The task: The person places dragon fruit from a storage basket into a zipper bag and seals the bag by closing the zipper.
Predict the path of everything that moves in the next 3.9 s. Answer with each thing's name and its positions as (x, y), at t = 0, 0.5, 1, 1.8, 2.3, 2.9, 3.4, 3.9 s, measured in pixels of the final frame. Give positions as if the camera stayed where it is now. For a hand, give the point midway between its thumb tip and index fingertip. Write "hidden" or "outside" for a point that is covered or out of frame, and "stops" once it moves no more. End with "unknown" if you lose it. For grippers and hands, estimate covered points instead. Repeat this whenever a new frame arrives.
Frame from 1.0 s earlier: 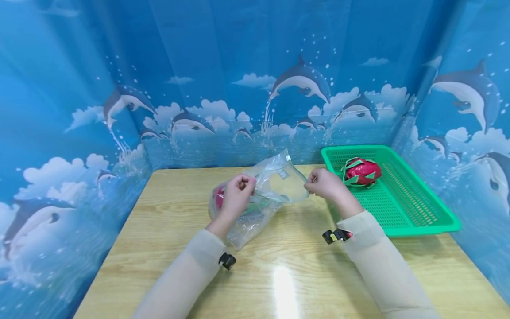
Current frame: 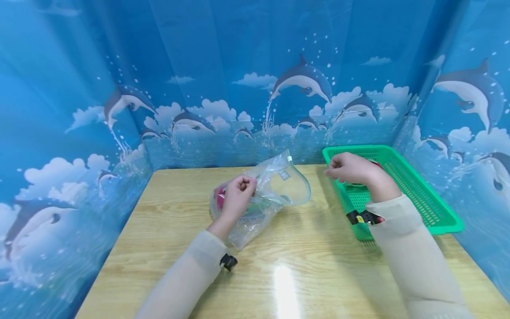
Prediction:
red dragon fruit with green scales: (371, 168) (371, 168) (371, 168) (362, 172) (361, 172) stops
right hand: (328, 175) (338, 170) (344, 163) (358, 164) (362, 167) (363, 172) (357, 172) (355, 173)

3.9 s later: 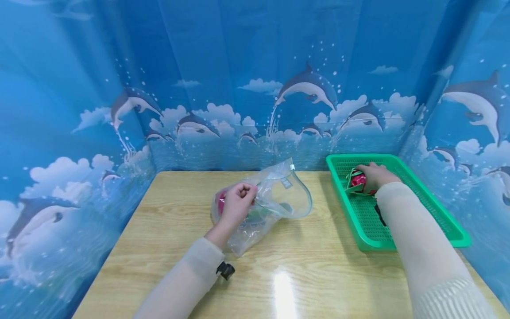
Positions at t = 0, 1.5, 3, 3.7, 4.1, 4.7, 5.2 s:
red dragon fruit with green scales: (362, 181) (368, 187) (365, 172) (352, 172) (346, 178) (338, 186) (328, 191)
right hand: (359, 181) (365, 185) (361, 168) (349, 169) (347, 174) (335, 182) (328, 184)

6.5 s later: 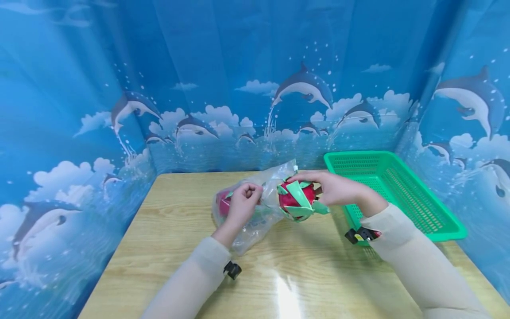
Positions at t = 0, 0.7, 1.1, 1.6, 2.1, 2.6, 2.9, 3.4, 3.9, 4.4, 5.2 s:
clear plastic zipper bag: (264, 204) (261, 205) (259, 204) (256, 202) (257, 203) (257, 205) (257, 207) (257, 211) stops
red dragon fruit with green scales: (298, 198) (290, 195) (285, 193) (281, 192) (281, 191) (280, 192) (279, 193) (278, 199) (278, 201) (280, 203) (281, 206)
right hand: (297, 194) (286, 193) (284, 191) (279, 190) (279, 187) (277, 188) (277, 191) (275, 196) (275, 197) (276, 197) (286, 200)

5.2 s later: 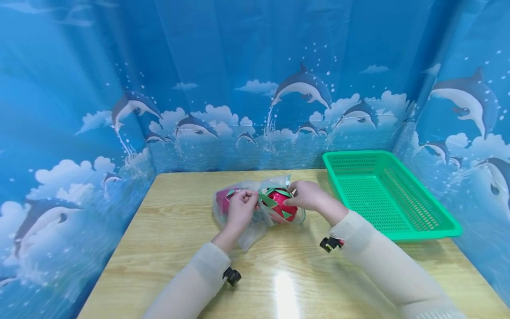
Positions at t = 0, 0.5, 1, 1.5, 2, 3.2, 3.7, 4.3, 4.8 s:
clear plastic zipper bag: (257, 211) (257, 211) (257, 211) (258, 210) (257, 210) (257, 205) (259, 199) (257, 195) (258, 188)
red dragon fruit with green scales: (280, 205) (281, 205) (281, 205) (281, 205) (280, 203) (278, 188) (270, 187) (260, 191) (259, 190)
pink dragon fruit with green scales: (226, 202) (226, 202) (226, 202) (226, 202) (226, 202) (241, 214) (240, 214) (238, 211) (237, 208)
left hand: (258, 195) (258, 195) (258, 195) (258, 194) (255, 193) (244, 174) (241, 164) (237, 154) (232, 141)
right hand: (286, 198) (296, 195) (301, 202) (304, 210) (304, 206) (303, 178) (301, 171) (299, 164) (298, 152)

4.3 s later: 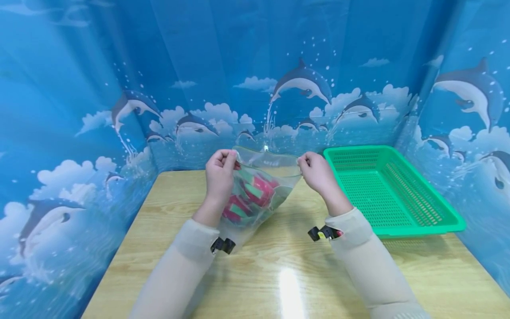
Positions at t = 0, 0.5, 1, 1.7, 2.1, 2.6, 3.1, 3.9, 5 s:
clear plastic zipper bag: (257, 192) (257, 186) (262, 182) (264, 187) (265, 191) (266, 195) (267, 197) (268, 197) (271, 188)
red dragon fruit with green scales: (259, 189) (258, 187) (266, 183) (270, 187) (273, 190) (274, 191) (275, 193) (277, 194) (281, 191)
pink dragon fruit with green scales: (237, 209) (235, 206) (247, 206) (249, 208) (251, 209) (252, 211) (253, 213) (255, 214) hidden
left hand: (235, 153) (230, 139) (230, 133) (237, 143) (242, 149) (247, 158) (252, 164) (256, 174) (281, 202)
right hand: (298, 161) (297, 149) (299, 142) (295, 146) (294, 151) (292, 159) stops

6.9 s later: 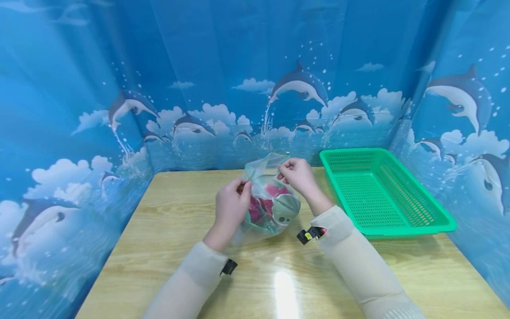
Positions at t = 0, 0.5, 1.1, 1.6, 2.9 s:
pink dragon fruit with green scales: (257, 210) (254, 208) (252, 207) (251, 206) (247, 206)
left hand: (250, 184) (247, 179) (247, 178) (245, 178) (231, 175)
right hand: (278, 169) (290, 160) (299, 157) (300, 157) (305, 153)

